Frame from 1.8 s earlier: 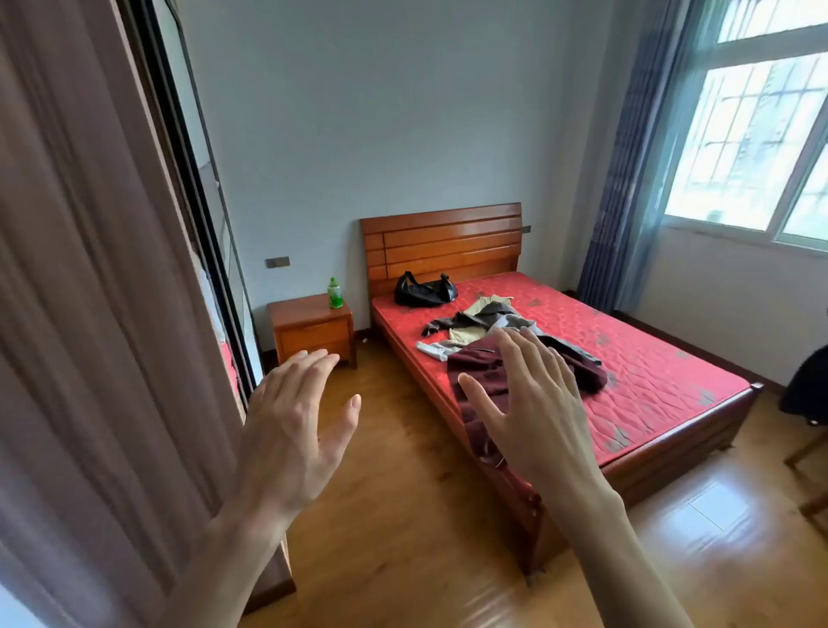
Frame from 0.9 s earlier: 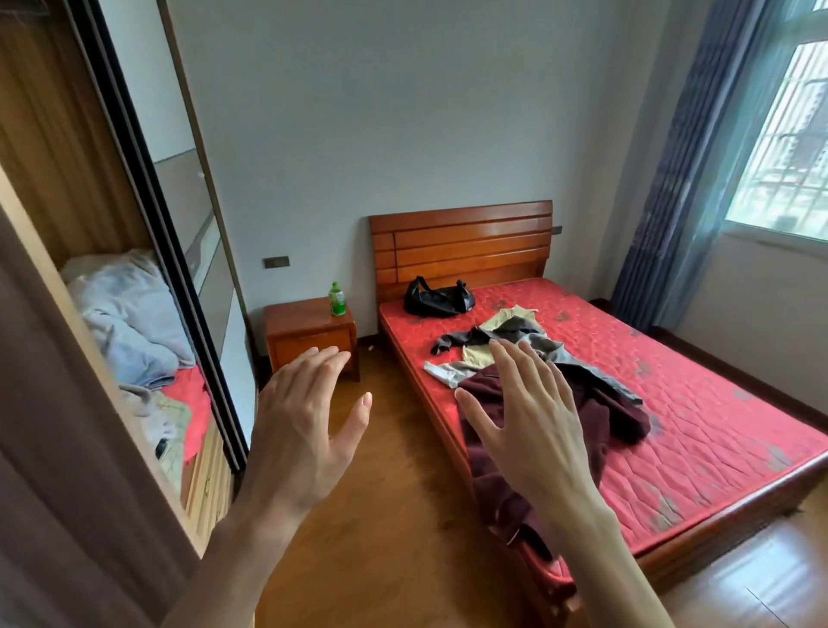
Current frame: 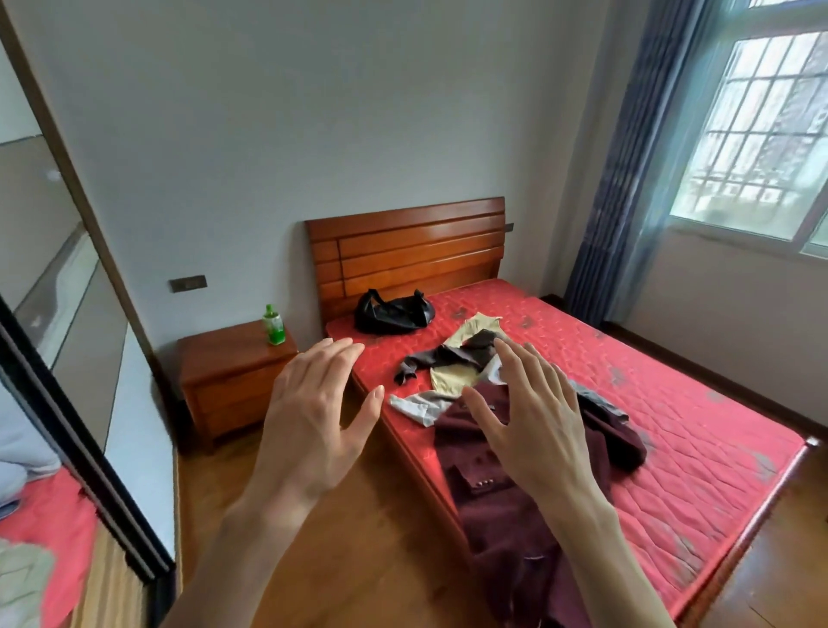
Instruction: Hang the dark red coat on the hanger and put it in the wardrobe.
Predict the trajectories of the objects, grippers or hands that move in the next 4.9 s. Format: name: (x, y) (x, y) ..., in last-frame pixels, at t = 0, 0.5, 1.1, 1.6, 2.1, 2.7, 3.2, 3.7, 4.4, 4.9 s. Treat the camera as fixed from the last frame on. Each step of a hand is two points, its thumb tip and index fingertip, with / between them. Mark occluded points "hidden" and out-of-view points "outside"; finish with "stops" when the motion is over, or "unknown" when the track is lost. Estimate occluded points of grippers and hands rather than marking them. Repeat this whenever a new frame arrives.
dark red coat: (511, 505) (511, 505) (511, 505) (511, 505) (511, 505) (511, 505) (511, 505) (511, 505) (544, 484) (544, 508)
left hand: (377, 387)/(358, 349) (415, 338)/(403, 311) (461, 278)/(453, 263) (491, 270)/(487, 259) (513, 266)/(514, 259) (530, 279)/(535, 278) (537, 318)/(543, 314) (540, 376)/(546, 371) (549, 394)/(558, 387) (547, 405)/(552, 406)
right hand: (469, 387)/(499, 338) (487, 349)/(518, 319) (507, 295)/(534, 278) (536, 283)/(564, 271) (549, 280)/(576, 270) (559, 298)/(585, 293) (562, 334)/(581, 333) (561, 384)/(578, 385) (552, 407)/(566, 412) (558, 402)/(562, 408)

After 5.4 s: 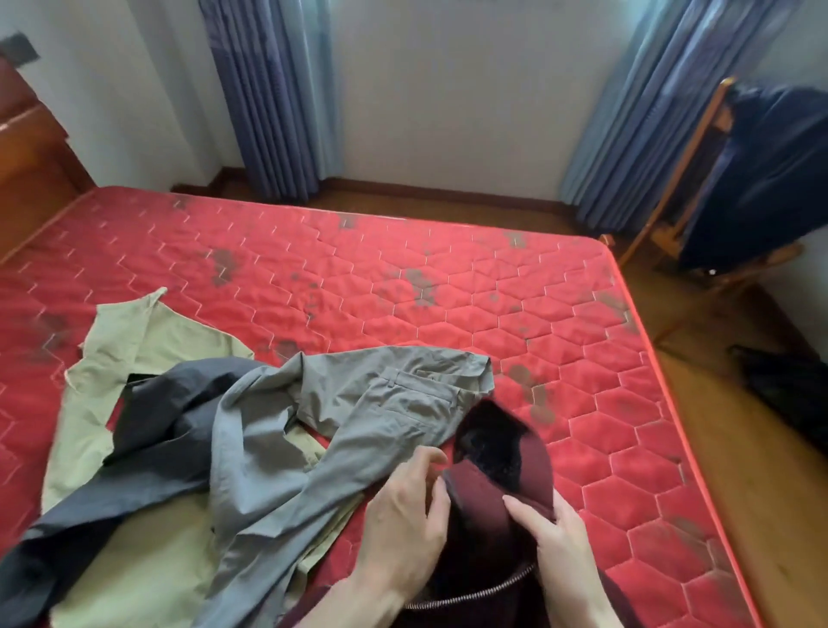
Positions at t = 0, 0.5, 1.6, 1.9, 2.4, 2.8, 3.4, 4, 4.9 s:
dark red coat: (485, 544) (546, 605) (529, 529) (512, 516) (571, 535) (596, 538) (557, 540) (476, 487) (525, 501)
left hand: (440, 479)/(449, 467) (599, 591)/(628, 550) unknown
right hand: (502, 509)/(495, 482) outside/(819, 513) unknown

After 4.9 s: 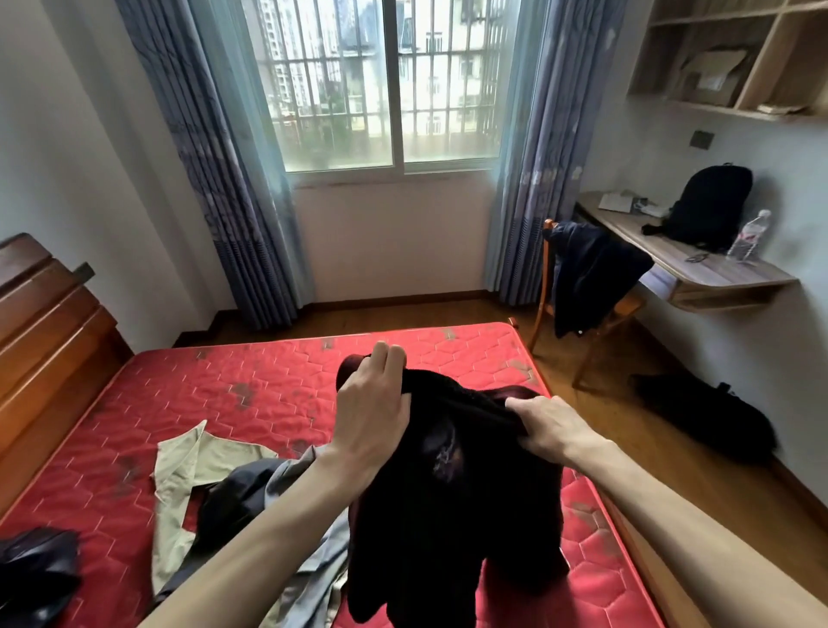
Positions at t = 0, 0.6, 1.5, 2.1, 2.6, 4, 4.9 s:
dark red coat: (453, 499) (466, 484) (506, 505) (471, 619) outside hidden hidden
left hand: (395, 395)/(397, 375) (365, 419)/(380, 374) (440, 417)/(437, 417) (481, 463)/(429, 466) outside unknown
right hand: (529, 432)/(516, 418) (579, 373)/(577, 358) (607, 432)/(589, 433) (661, 511)/(692, 590) unknown

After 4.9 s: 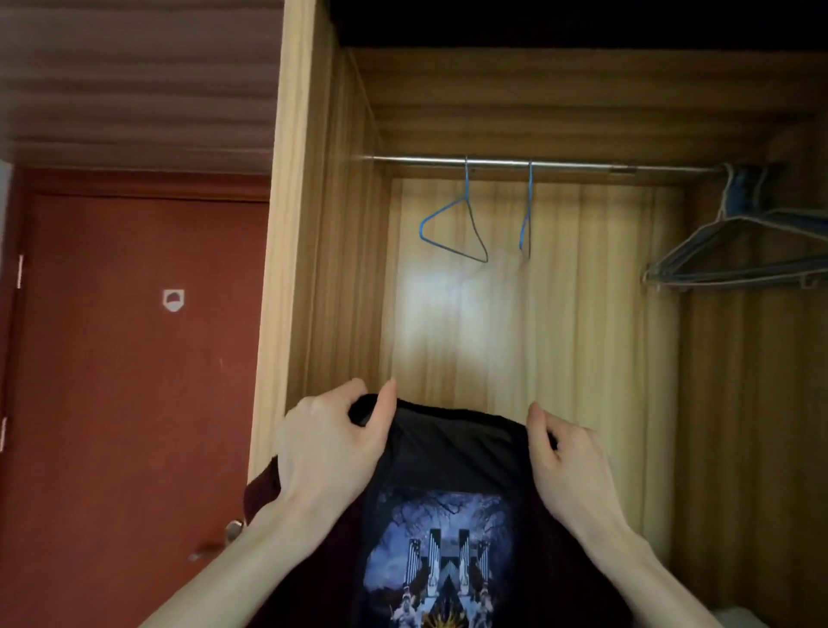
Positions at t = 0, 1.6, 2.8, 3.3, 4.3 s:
dark red coat: (440, 537) (405, 389) (398, 597) outside outside
blue wire hanger: (455, 227) (463, 221) (485, 445) (595, 625) outside
left hand: (389, 381)/(356, 433) (434, 281)/(401, 306) (431, 404)/(389, 432) (403, 521)/(362, 559) outside
right hand: (534, 407)/(557, 460) (446, 216)/(450, 211) (529, 391)/(523, 414) (634, 549)/(676, 609) outside

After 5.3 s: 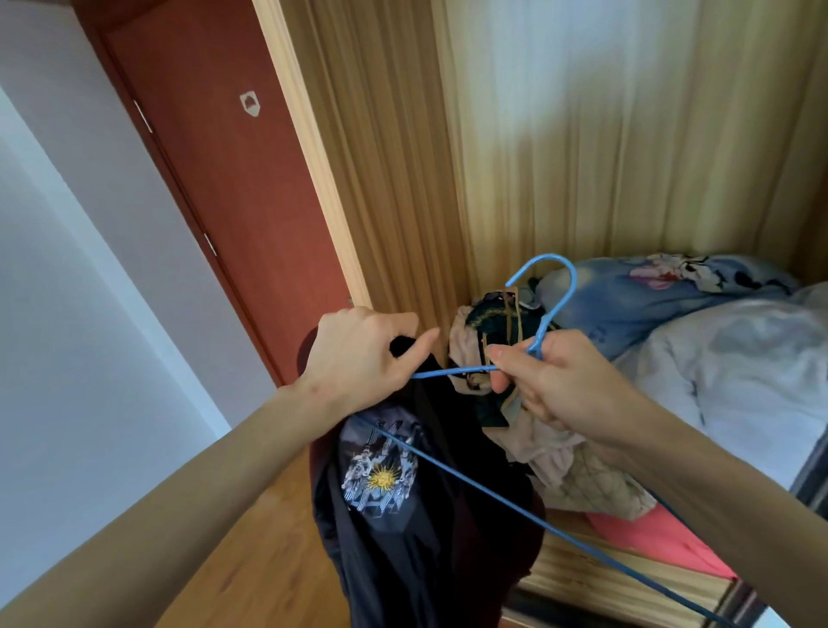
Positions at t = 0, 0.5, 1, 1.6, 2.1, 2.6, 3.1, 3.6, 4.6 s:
dark red coat: (414, 499) (405, 529) (397, 537) (433, 479) (493, 474) (510, 485) (479, 479) (498, 475) (429, 501)
blue wire hanger: (517, 421) (513, 415) (469, 330) (411, 401) (379, 339) (414, 385) (424, 354) (384, 364) (375, 381)
left hand: (432, 325)/(399, 351) (419, 384)/(375, 387) (381, 353)/(353, 374) (319, 413)/(328, 395) (319, 393)/(337, 327) (297, 433)/(366, 374) (288, 394)/(341, 350) (301, 411)/(310, 367) (326, 367)/(294, 394)
right hand: (493, 345)/(504, 390) (526, 364)/(492, 404) (422, 543)/(456, 462) (563, 359)/(548, 329) (556, 307)/(539, 285) (565, 303)/(559, 285) (590, 264)/(536, 271) (580, 310)/(576, 291) (535, 344)/(550, 321)

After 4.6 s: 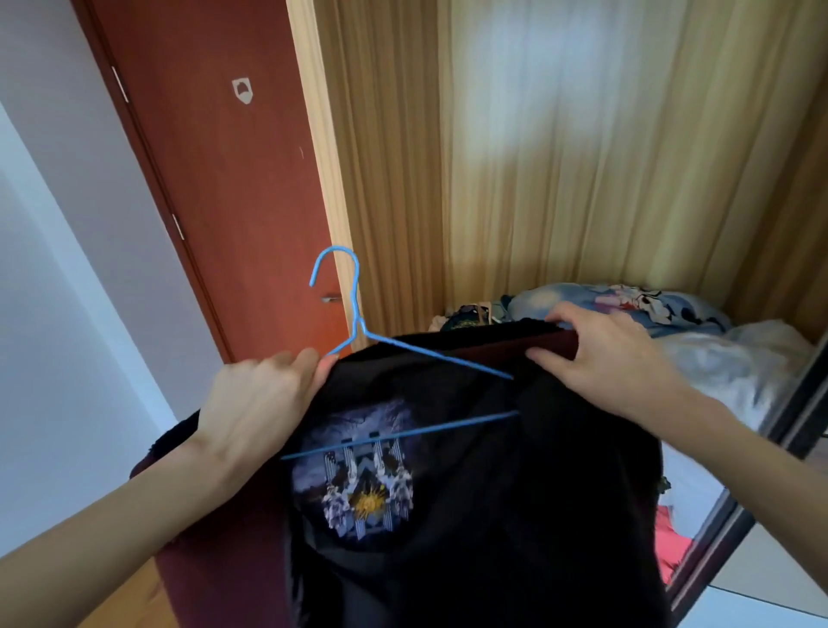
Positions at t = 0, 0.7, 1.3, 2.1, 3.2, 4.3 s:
dark red coat: (420, 492) (370, 465) (427, 480) (483, 450) (494, 433) (630, 173)
blue wire hanger: (375, 375) (394, 331) (441, 327) (504, 332) (491, 303) outside
left hand: (330, 358)/(293, 382) (349, 304)/(305, 341) (311, 368)/(301, 312) (391, 318)/(390, 292) (442, 298)/(407, 309) outside/(515, 10)
right hand: (525, 352)/(540, 332) (448, 347)/(449, 313) (470, 314)/(487, 327) (536, 327)/(552, 341) (575, 316)/(600, 308) outside

